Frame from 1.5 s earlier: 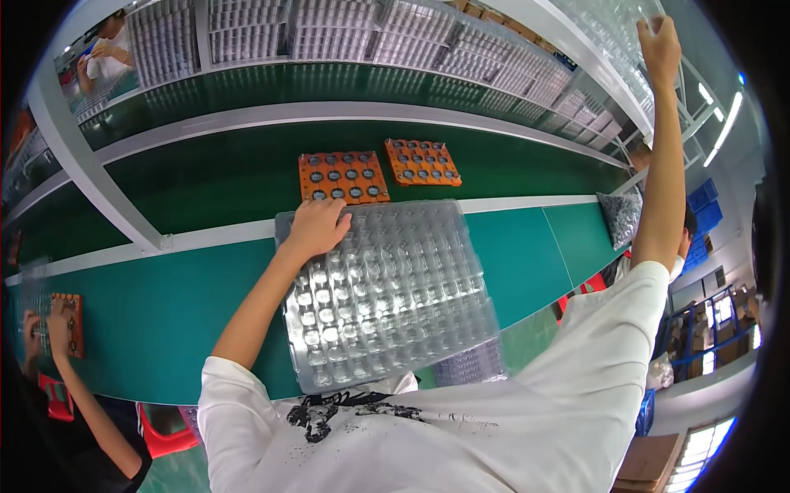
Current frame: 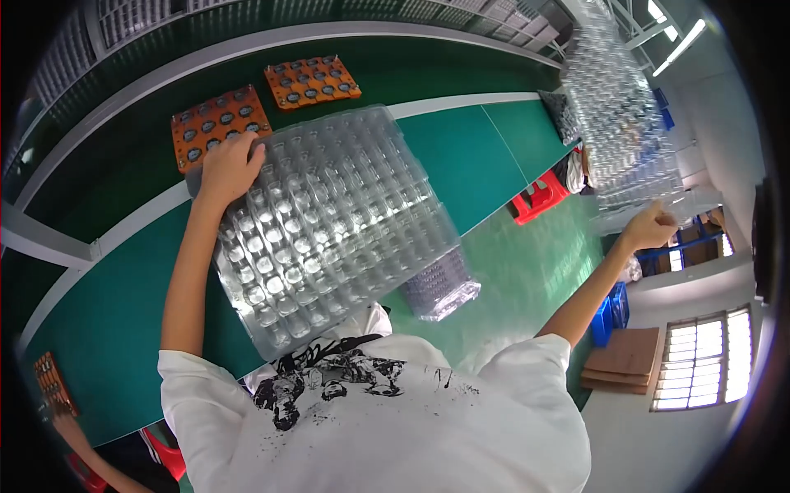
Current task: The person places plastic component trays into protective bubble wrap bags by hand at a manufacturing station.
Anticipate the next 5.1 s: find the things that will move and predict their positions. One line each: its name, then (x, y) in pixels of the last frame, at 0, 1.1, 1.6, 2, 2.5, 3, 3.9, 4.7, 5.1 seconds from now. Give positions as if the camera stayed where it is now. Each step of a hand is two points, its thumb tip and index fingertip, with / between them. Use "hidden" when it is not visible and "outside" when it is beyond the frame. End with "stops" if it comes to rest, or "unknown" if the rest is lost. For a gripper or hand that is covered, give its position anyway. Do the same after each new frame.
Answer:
clear plastic blister tray: (617, 117) (398, 103) (285, 203) (298, 217) (304, 226) (300, 222) hidden hidden hidden
clear plastic blister tray: (632, 154) (523, 111) (439, 100) (451, 157) (372, 152) (320, 194) (331, 204) (317, 204) (340, 217)
left hand: (261, 149)/(256, 141) (265, 232)/(280, 166) (191, 260)/(205, 244) (235, 298)/(244, 282) (230, 292)/(236, 261) (226, 270)/(210, 224) (235, 228)/(215, 191) (179, 160)/(177, 127) (259, 309)/(250, 270)
right hand: (658, 202)/(659, 217) (584, 107)/(591, 117) (504, 160)/(515, 154) (441, 172)/(442, 132) (432, 105)/(442, 84) (435, 168)/(436, 146) (438, 171)/(438, 155) (425, 270)/(421, 261) (420, 242)/(412, 213)

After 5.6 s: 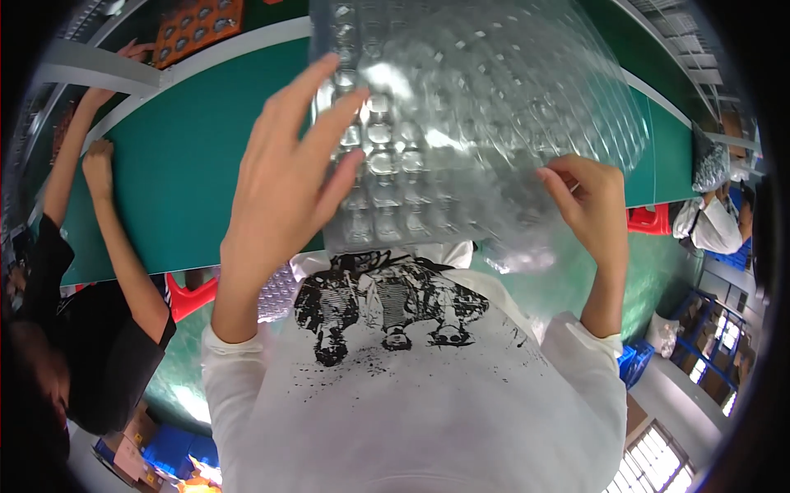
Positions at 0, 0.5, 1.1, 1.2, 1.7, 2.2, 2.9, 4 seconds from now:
clear plastic blister tray: (506, 105) (485, 88) (460, 89) (461, 95) (445, 114) stops
orange component tray: outside outside outside outside outside outside outside (155, 166)
left hand: (356, 167)/(371, 105) (387, 160)/(384, 98) (345, 179)/(365, 116) (338, 178)/(358, 119) (383, 42)/outside outside (230, 0)/(229, 4) (148, 216)/(144, 199)
right hand: (548, 180)/(550, 172) (470, 132)/(455, 86) (413, 182)/(385, 122) (409, 179)/(384, 124) outside outside (510, 19)/(508, 10) (501, 15)/outside

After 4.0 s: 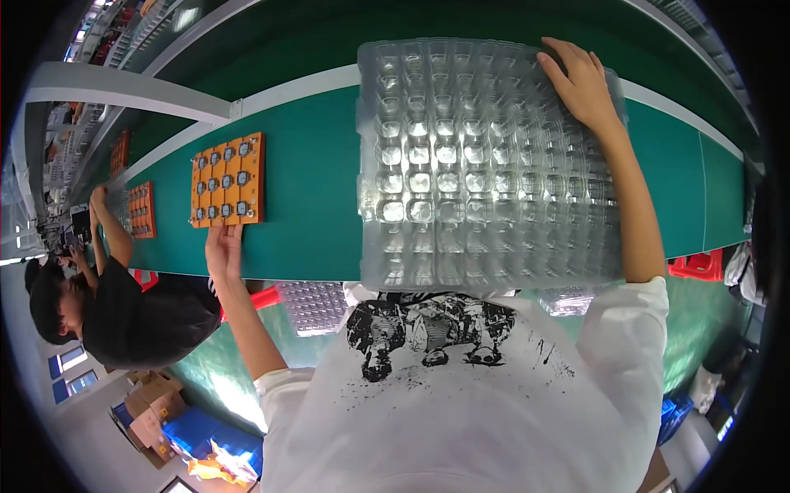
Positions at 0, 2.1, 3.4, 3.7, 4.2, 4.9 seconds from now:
clear plastic blister tray: hidden hidden (594, 218) (542, 168) (489, 164) (462, 137)
left hand: (219, 223)/(215, 206) (566, 66)/(543, 70) outside (389, 123)/(395, 97) (381, 157)/(338, 106) (291, 79)/(266, 44)

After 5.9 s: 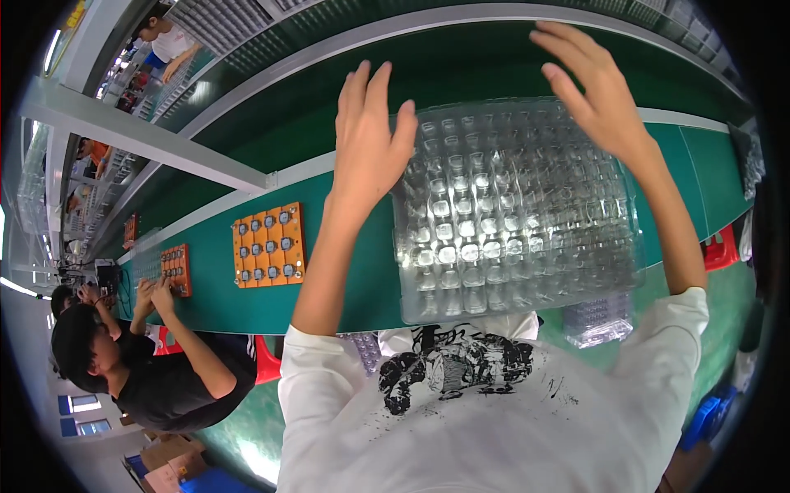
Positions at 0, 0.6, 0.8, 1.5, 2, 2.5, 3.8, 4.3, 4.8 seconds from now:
clear plastic blister tray: hidden hidden hidden hidden (643, 44) (511, 165) (517, 221) (518, 233) (507, 240)
left hand: (410, 107)/(382, 67) (483, 139)/(477, 118) (474, 140)/(469, 121) (476, 140)/(473, 119) (360, 72)/(383, 59) (405, 144)/(390, 120) (454, 255)/(466, 217) (456, 261)/(466, 221) (447, 252)/(447, 211)
right hand: (556, 68)/(541, 36) (561, 146)/(565, 121) (657, 22)/(649, 19) unknown

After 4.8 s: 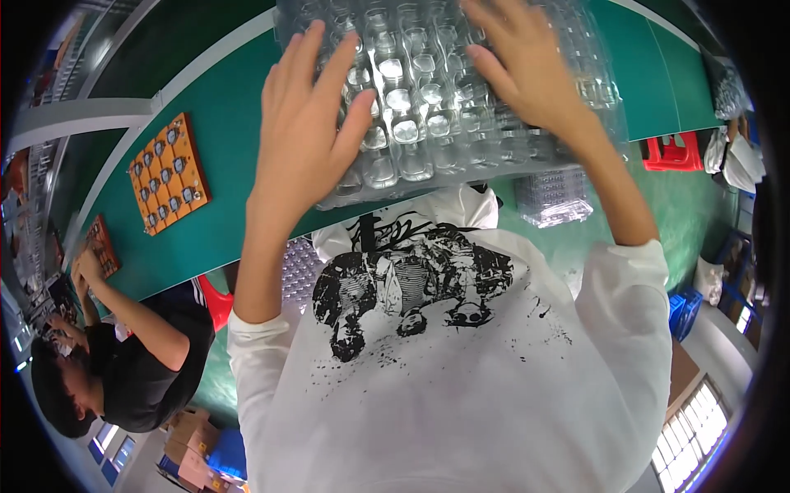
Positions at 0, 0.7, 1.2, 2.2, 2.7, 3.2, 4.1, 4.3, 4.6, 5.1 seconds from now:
clear plastic blister tray: (444, 80) (450, 62) (431, 69) (391, 81) (383, 87) (383, 94) (382, 95) stops
left hand: (360, 99)/(351, 46) (286, 150)/(279, 127) (356, 224)/(357, 187) (387, 226)/(383, 187) (384, 215)/(392, 193) (328, 194)/(331, 176) (324, 205)/(335, 176) (324, 208)/(337, 178) (324, 212)/(337, 181) (319, 209)/(340, 188)
right hand: (482, 55)/outside (437, 37)/outside (389, 183)/(364, 174) (395, 190)/(369, 181) (400, 183)/(370, 172) (399, 175)/(376, 170) (405, 184)/(371, 177) stops

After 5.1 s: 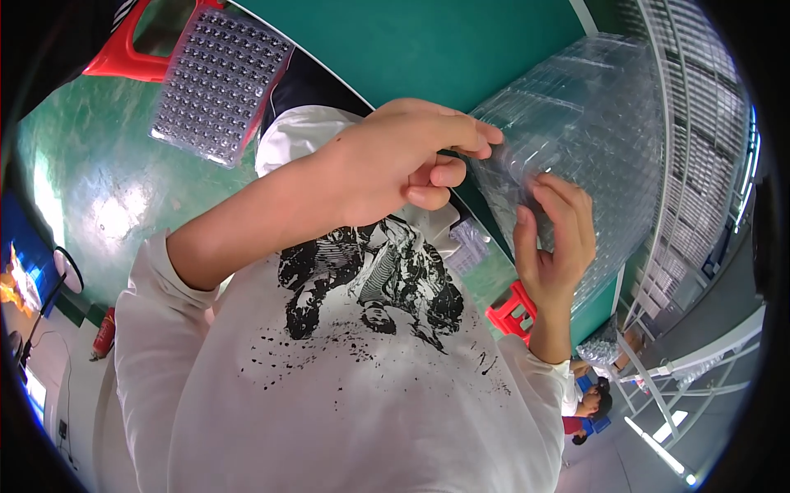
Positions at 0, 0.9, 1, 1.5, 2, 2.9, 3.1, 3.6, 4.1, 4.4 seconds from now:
clear plastic blister tray: (583, 163) (583, 164) (586, 164) (601, 163) (621, 179) (629, 189) (629, 189) (607, 181) (586, 179) (609, 189)
left hand: (480, 138)/(493, 147) (489, 153)/(496, 154) (499, 154)/(499, 159) (521, 173)/(513, 164) (563, 185)/(534, 172) (559, 193)/(570, 199) (566, 189)/(573, 189) (515, 158)/(486, 170) (483, 153)/(450, 156) (507, 135)/(498, 118)
right hand: (520, 206)/(534, 186) (517, 208)/(534, 187) (515, 208)/(533, 188) (517, 210)/(539, 192) (533, 218)/(553, 202) (550, 232)/(578, 223) (545, 230)/(573, 221) (502, 214)/(528, 194) (489, 205)/(511, 183) (515, 212)/(546, 188)

